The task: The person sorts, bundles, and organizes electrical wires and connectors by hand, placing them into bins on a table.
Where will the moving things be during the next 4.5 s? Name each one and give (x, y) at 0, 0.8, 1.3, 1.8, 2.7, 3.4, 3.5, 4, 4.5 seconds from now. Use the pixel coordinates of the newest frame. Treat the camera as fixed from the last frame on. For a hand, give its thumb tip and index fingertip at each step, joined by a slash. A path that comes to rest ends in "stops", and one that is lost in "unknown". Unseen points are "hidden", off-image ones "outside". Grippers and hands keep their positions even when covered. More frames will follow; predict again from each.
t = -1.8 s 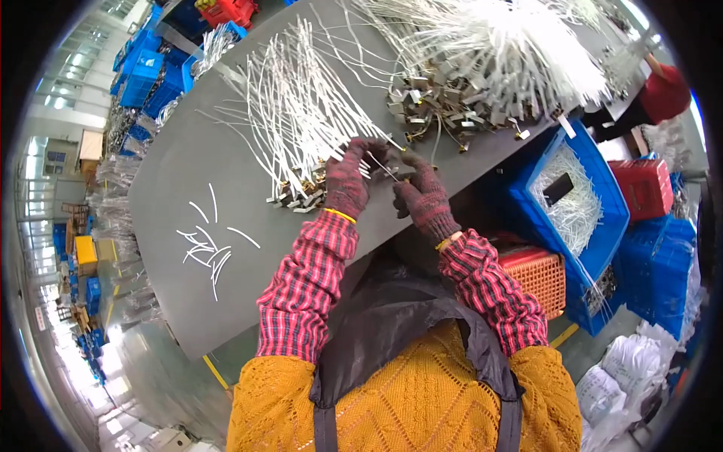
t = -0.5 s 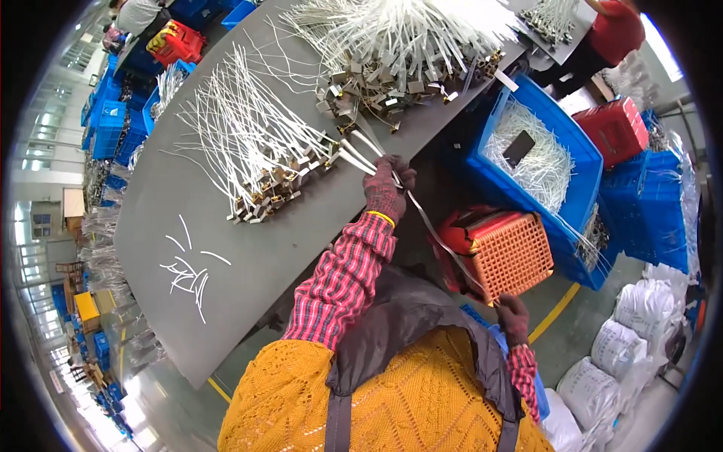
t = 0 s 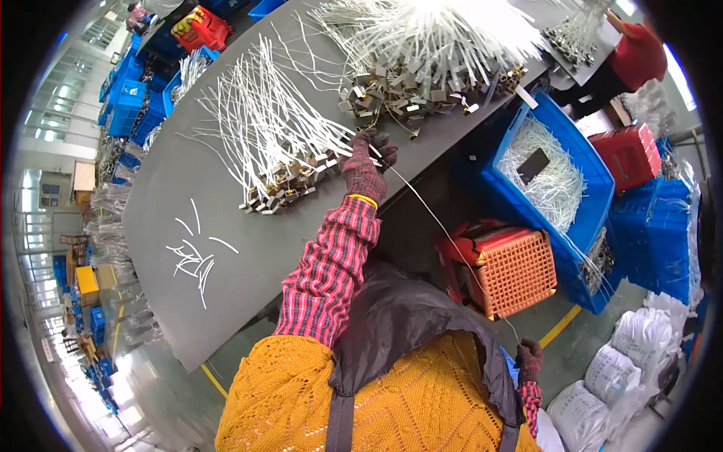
white wire with metal connector: hidden hidden (400, 138) (432, 231) (369, 168) hidden hidden hidden hidden
white wire with metal connector: hidden hidden hidden hidden hidden (398, 123) (398, 131) (431, 216) (441, 222)
left hand: (361, 132)/(374, 133) (296, 152)/(302, 163) (355, 165)/(365, 166) (405, 169)/(412, 173) (377, 168)/(391, 174) (300, 156)/(314, 155) (333, 153)/(344, 154) (397, 157)/(406, 163) (371, 131)/(382, 131)
right hand: (522, 346)/(524, 341) (393, 149)/(389, 134) (419, 186)/(421, 185) (487, 315)/(489, 310) (435, 238)/(440, 215) (389, 159)/(387, 148) (393, 181)/(392, 169) (502, 321)/(506, 313) (522, 352)/(525, 346)

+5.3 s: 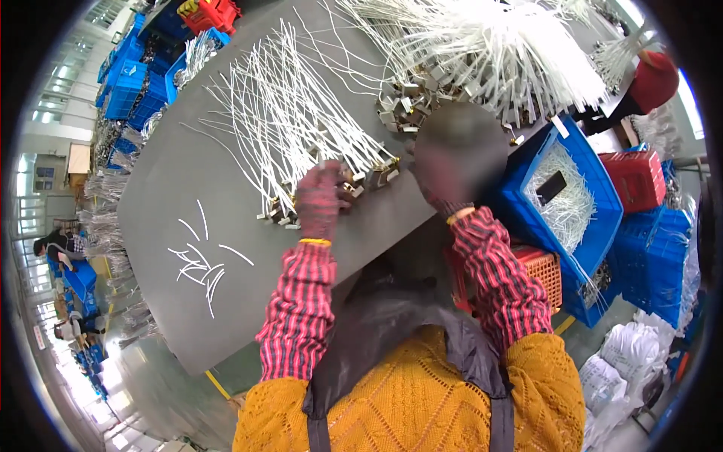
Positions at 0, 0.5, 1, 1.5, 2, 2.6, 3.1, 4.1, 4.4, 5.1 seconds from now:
white wire with metal connector: hidden (439, 155) (469, 249) (443, 231) (326, 152) hidden hidden hidden hidden hidden
left hand: (330, 168)/(340, 169) (396, 170)/(405, 175) (434, 175)/(444, 176) (378, 172)/(395, 169) (404, 206)/(412, 211) (232, 283)/(228, 282) (228, 287)/(221, 285) (204, 278)/(205, 276) (207, 272)/(207, 264) (206, 262)/(209, 250)
right hand: (414, 167)/(413, 143) (432, 212)/(429, 202) (521, 353)/(524, 347) (531, 340)/(534, 333) (416, 224)/(419, 192) (339, 172)/(334, 155) (265, 249)/(271, 239) (229, 213)/(238, 204) (216, 229)/(225, 218) (233, 258)/(231, 250)

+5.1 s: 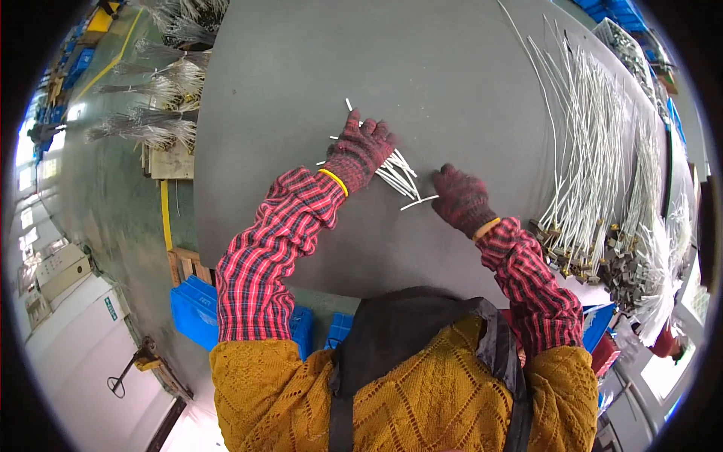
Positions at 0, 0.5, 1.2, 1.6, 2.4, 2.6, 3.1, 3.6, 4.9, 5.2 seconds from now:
bunch of short white sleeves: (382, 162) (378, 118) (558, 318) (543, 371) (564, 348) (570, 337) (550, 325) (581, 321) (579, 309) (578, 305)
black smartphone: (579, 322) (579, 322) (579, 322) (579, 322) (579, 322) (579, 322) (570, 314) (575, 327) (519, 402) (519, 402)
left hand: (376, 150)/(388, 138) (364, 134)/(370, 121) (558, 331)/(549, 336) (547, 376)/(541, 374) (572, 356)/(562, 349) (579, 344)/(570, 337) (555, 337)/(545, 336) (587, 331)/(582, 327) (575, 319)/(574, 313) (577, 312)/(577, 308)
right hand: (438, 195)/(439, 181) (456, 207)/(462, 201) (571, 342)/(581, 327) (574, 365)/(578, 352) (585, 347)/(583, 335) (586, 342)/(583, 331) (569, 315)/(574, 317) (572, 328)/(572, 327) (573, 334)/(575, 332) (566, 322)/(565, 318)

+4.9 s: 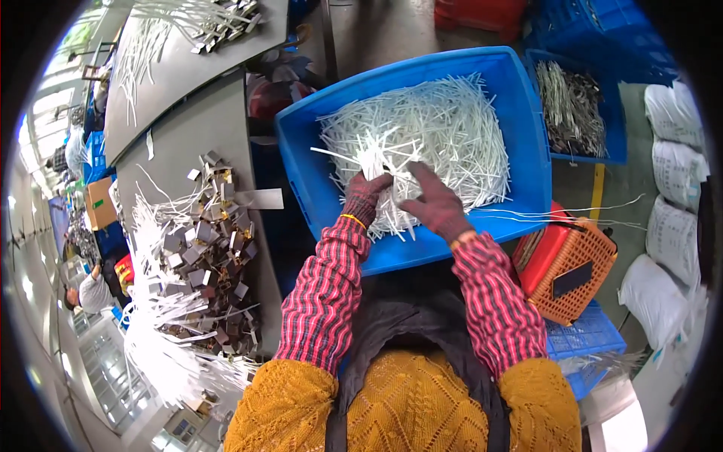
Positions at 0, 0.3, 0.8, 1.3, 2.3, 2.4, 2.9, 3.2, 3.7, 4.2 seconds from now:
bunch of short white sleeves: (371, 167) (362, 179) (357, 170) (338, 149) (350, 354) (337, 369) (279, 379) (300, 390) (336, 403) (329, 398)
left hand: (388, 182)/(382, 175) (375, 177)/(372, 170) (366, 158)/(364, 153) (356, 141)/(357, 137) (364, 365)/(374, 334) (347, 377)/(352, 351) (271, 380)/(272, 372) (296, 390)/(294, 385) (341, 406)/(342, 397) (341, 408)/(343, 401)
right hand: (405, 204)/(414, 166) (396, 209)/(401, 185) (421, 203)/(434, 156) (431, 183)/(432, 194) (323, 336)/(319, 328) (314, 352)/(302, 336) (278, 368)/(271, 358) (291, 377)/(286, 366) (300, 381)/(288, 371) (288, 351)/(279, 341)

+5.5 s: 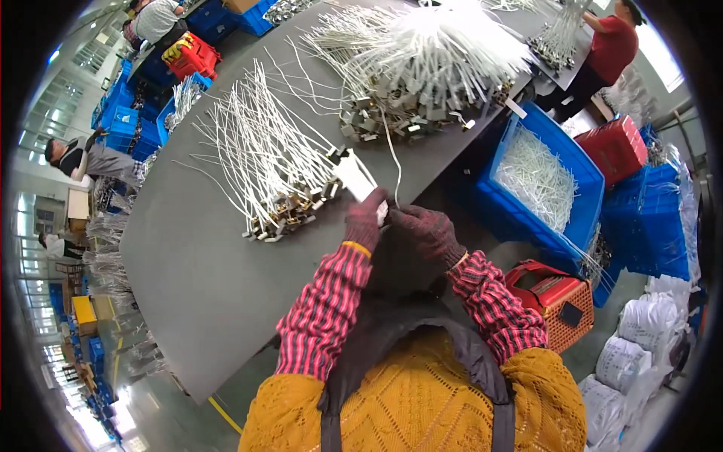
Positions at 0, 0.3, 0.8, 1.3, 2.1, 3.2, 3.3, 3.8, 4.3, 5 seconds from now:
white wire with metal connector: (392, 150) (435, 216) (442, 225) (390, 207) (363, 214) (300, 160) hidden hidden hidden hidden
white wire with metal connector: hidden hidden hidden hidden hidden hidden hidden hidden (439, 150) (456, 226)
bunch of short white sleeves: (361, 184) (392, 181) (347, 174) (302, 176) (261, 187) (309, 185) (300, 180) (293, 189) (409, 170) (375, 160)
left hand: (384, 192)/(383, 194) (418, 180)/(416, 182) (364, 160)/(369, 162) (323, 166)/(329, 166) (276, 173)/(280, 173) (330, 181)/(333, 182) (315, 183)/(316, 186) (314, 183)/(320, 181) (423, 175)/(425, 178) (396, 155)/(399, 154)
right hand: (401, 224)/(396, 213) (474, 275)/(473, 267) (545, 309)/(546, 302) (507, 263)/(505, 255) (518, 253)/(517, 244) (345, 191)/(347, 175) (339, 180)/(341, 164) (429, 143)/(434, 138) (448, 202)/(442, 189) (550, 329)/(552, 323)

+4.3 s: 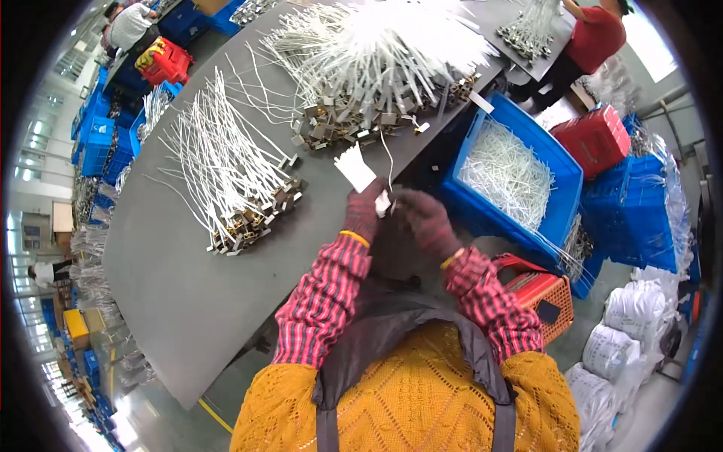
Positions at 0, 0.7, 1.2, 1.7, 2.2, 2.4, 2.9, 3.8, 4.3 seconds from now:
white wire with metal connector: (389, 156) (417, 230) (316, 192) hidden hidden hidden hidden hidden hidden
white wire with metal connector: hidden hidden hidden hidden (420, 161) (440, 228) (419, 234) (383, 223) (382, 226)
bunch of short white sleeves: (361, 177) (324, 170) (299, 190) (215, 213) (406, 185) (399, 180) (316, 174) (277, 187) (276, 188)
left hand: (376, 181)/(379, 184) (345, 164)/(350, 162) (322, 187)/(329, 186) (237, 205)/(241, 201) (426, 190)/(428, 193) (424, 181)/(427, 182) (336, 166)/(343, 166) (291, 175)/(301, 173) (295, 179)/(303, 178)
right hand: (399, 210)/(394, 197) (525, 327)/(528, 321) (384, 222)/(386, 197) (404, 149)/(407, 128) (440, 254)/(437, 244) (509, 309)/(510, 300) (530, 318)/(533, 311) (510, 290)/(511, 284) (512, 288)/(512, 281)

